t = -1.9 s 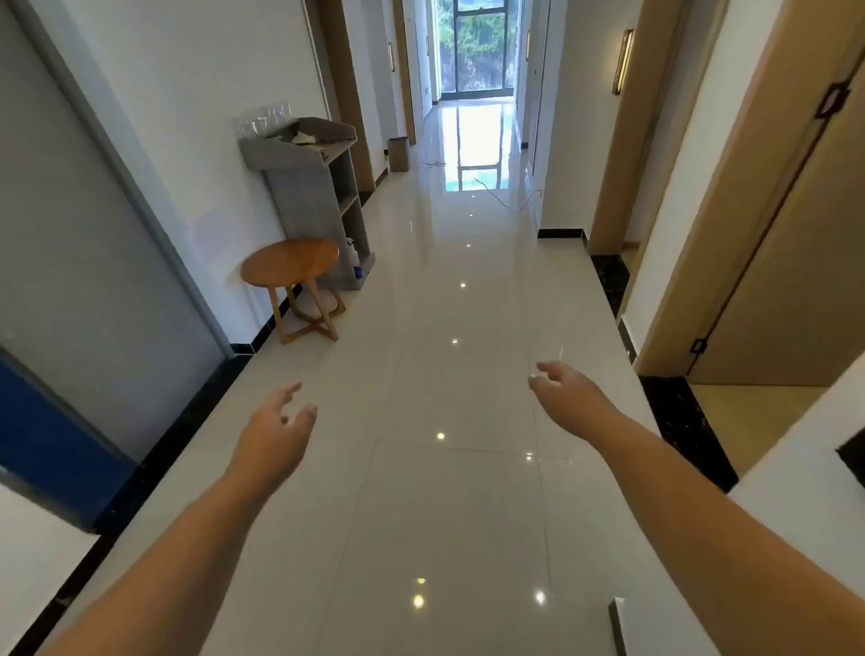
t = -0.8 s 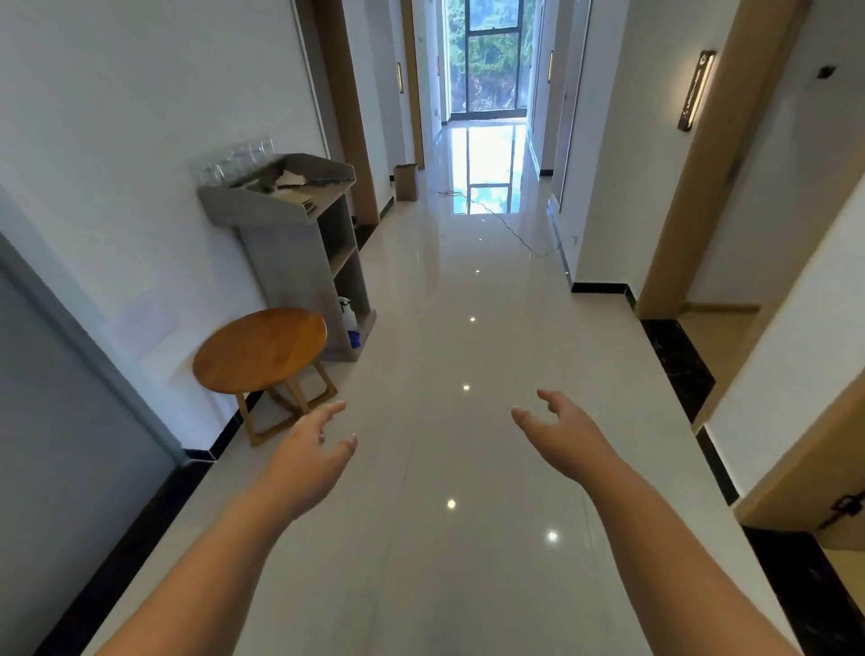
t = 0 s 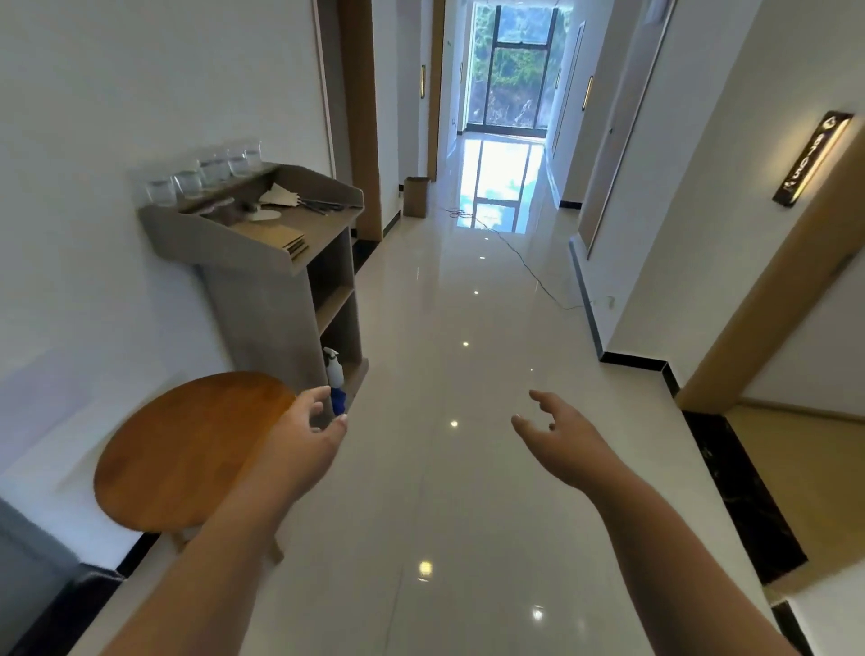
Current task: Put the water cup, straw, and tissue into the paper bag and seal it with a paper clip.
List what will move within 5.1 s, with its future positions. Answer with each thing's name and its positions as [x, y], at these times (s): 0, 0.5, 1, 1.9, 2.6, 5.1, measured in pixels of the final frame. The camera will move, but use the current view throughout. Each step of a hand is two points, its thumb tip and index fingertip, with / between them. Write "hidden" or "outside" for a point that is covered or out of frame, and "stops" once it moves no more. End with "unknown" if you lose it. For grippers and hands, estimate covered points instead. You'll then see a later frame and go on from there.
brown paper bag: [268, 235] [268, 235] [268, 235] [268, 235] [263, 230] [294, 167]
left hand: [343, 415]/[330, 389] [417, 299]/[406, 286] [384, 252]/[372, 247] [298, 222]/[277, 222] [297, 231]/[262, 230] [273, 169]/[257, 163]
right hand: [512, 420]/[529, 394] [510, 296]/[517, 289] [455, 246]/[457, 242] [334, 207]/[331, 211] [266, 225]/[263, 230] [297, 164]/[294, 161]

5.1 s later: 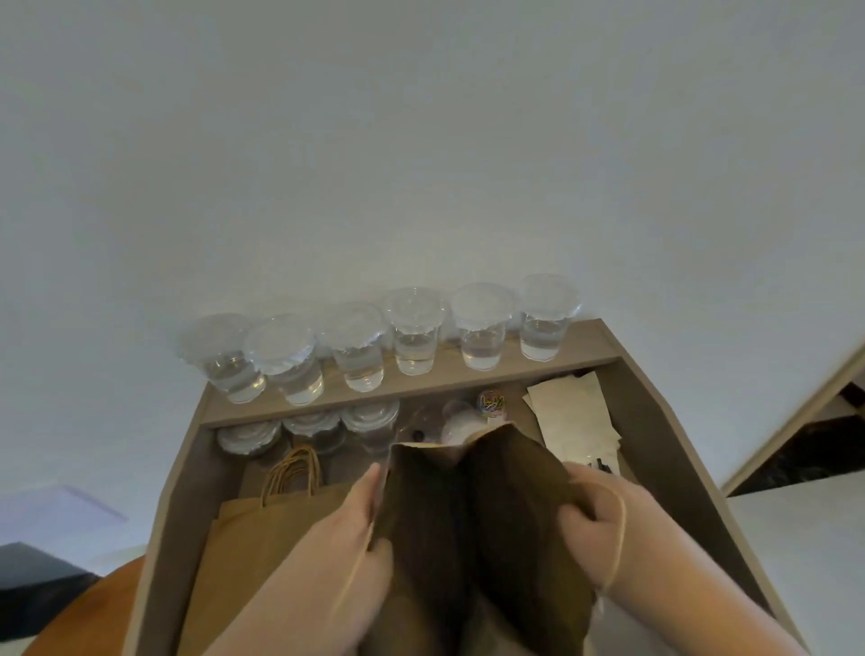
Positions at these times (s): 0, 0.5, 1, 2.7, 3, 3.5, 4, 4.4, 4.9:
brown paper bag: [473, 548] [404, 527] hidden [504, 573] [491, 571] [494, 555] [475, 546] [480, 558] [477, 558]
lidded plastic water cup: [372, 423] [372, 423] hidden [496, 414] [461, 514] [466, 533] [470, 550] stops
black straw: hidden hidden hidden hidden hidden hidden hidden [592, 523] [733, 371]
left hand: [386, 513]/[387, 445] [331, 551]/[378, 479] unknown
right hand: [542, 506]/[527, 500] [467, 447]/[459, 466] unknown

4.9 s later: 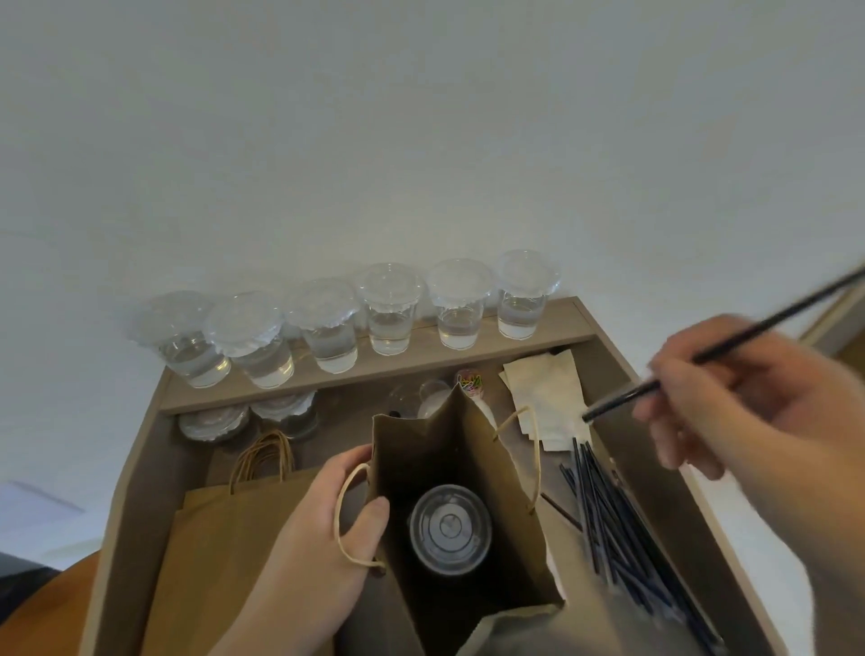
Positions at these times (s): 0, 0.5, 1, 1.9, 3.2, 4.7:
brown paper bag: [457, 541] [424, 521] [454, 505] [461, 509] [452, 521] [452, 530]
beige paper tissue: [547, 398] [547, 398] [543, 389] [542, 396] [524, 458] [446, 529]
left hand: [386, 494]/[386, 450] [372, 503]/[368, 444] [376, 490]/[368, 446] [373, 493]/[379, 448] [373, 497]/[370, 459] [391, 476]/[397, 424]
right hand: [651, 375]/[640, 381] [432, 563]/[403, 502] [554, 420]/[543, 394] [545, 399]/[540, 399] [540, 455]/[542, 460] [521, 625]/[523, 555]

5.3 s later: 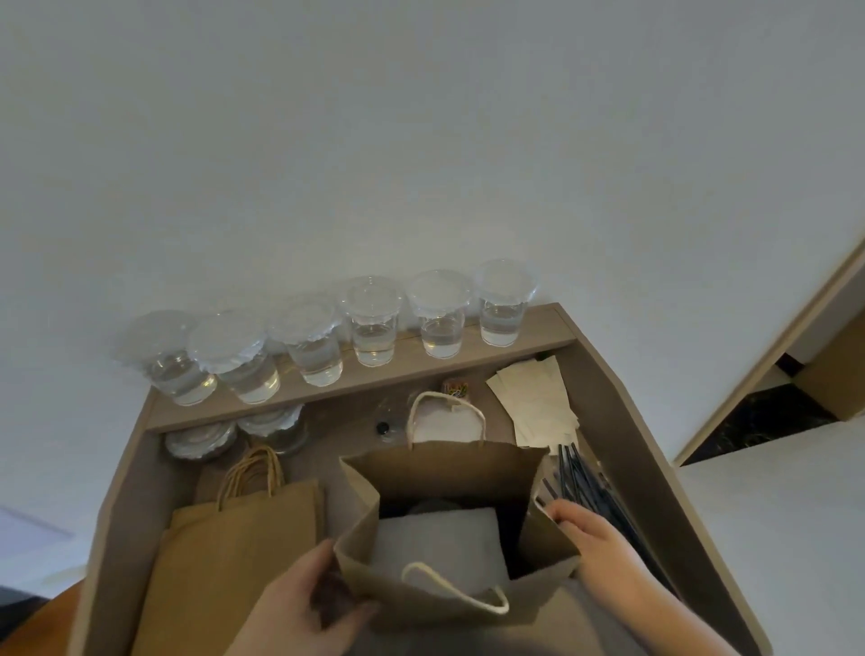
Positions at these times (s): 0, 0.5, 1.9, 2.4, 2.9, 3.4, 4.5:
brown paper bag: [453, 541] [449, 544] [421, 518] [425, 525] [432, 542] [432, 542] [423, 569]
yellow paper clip: hidden hidden hidden hidden [444, 425] [402, 415] hidden
left hand: [381, 618]/[371, 551] [407, 598]/[401, 550] [365, 522]/[362, 492] [366, 521]/[358, 490] [330, 429]/[361, 437] [401, 418]/[405, 423] [417, 497]/[408, 499]
right hand: [551, 537]/[530, 541] [534, 587]/[541, 570] [454, 384]/[453, 390] [463, 384]/[462, 390] [446, 413]/[449, 427] [411, 401]/[405, 412] [411, 489]/[418, 496]

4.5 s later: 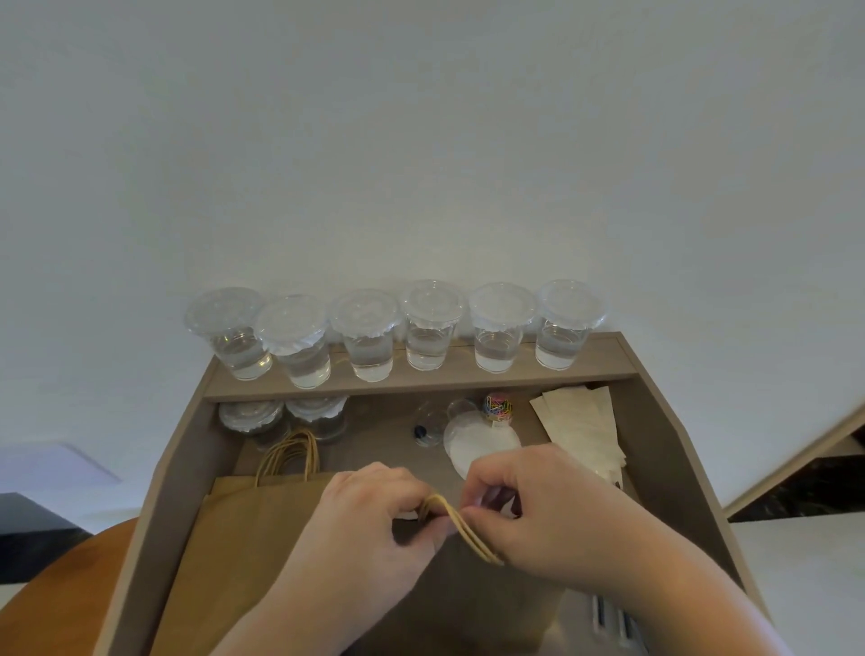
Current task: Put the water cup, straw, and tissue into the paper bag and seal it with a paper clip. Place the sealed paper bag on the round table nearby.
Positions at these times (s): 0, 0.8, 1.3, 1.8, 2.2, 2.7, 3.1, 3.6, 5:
brown paper bag: [453, 588] [450, 590] [460, 584] [502, 626] outside outside outside outside [34, 590]
left hand: [465, 518]/[454, 517] [426, 535]/[437, 514] [386, 529]/[397, 505] [344, 633]/[348, 596] unknown
right hand: [460, 508]/[466, 517] [436, 512]/[448, 511] [530, 541]/[515, 522] [580, 517]/[573, 531] outside unknown

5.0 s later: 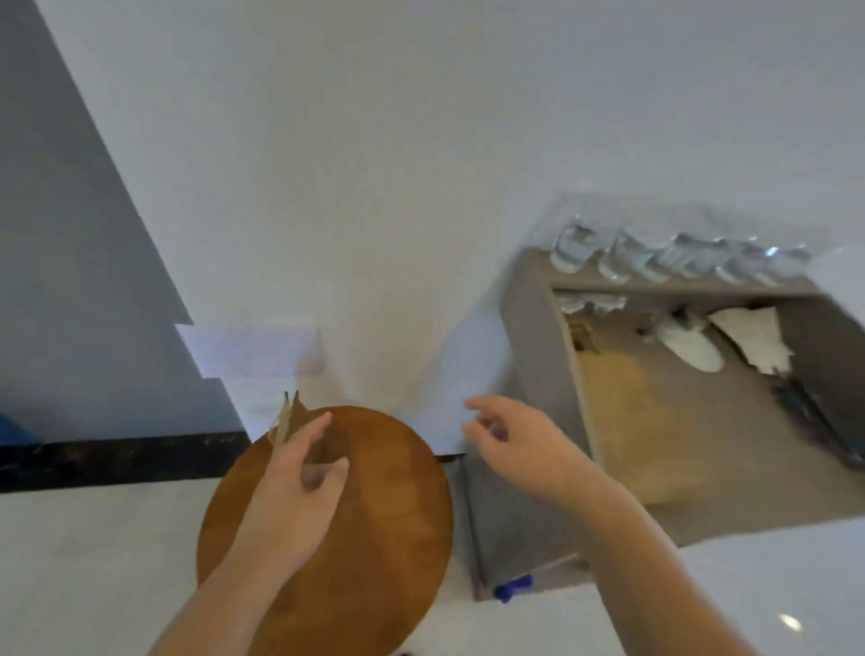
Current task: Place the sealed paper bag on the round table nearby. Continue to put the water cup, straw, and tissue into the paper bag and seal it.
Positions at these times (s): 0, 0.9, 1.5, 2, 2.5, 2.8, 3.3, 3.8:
brown paper bag: [638, 426] [635, 427] [710, 393] [809, 372] outside outside outside outside
left hand: [343, 452]/[327, 410] [687, 469]/[668, 450] [633, 401]/[641, 412] unknown
right hand: [458, 424]/[456, 405] [651, 419]/[660, 423] [739, 362]/[737, 365] [835, 330]/[820, 340] [859, 310]/[840, 289] outside outside outside/[823, 293]

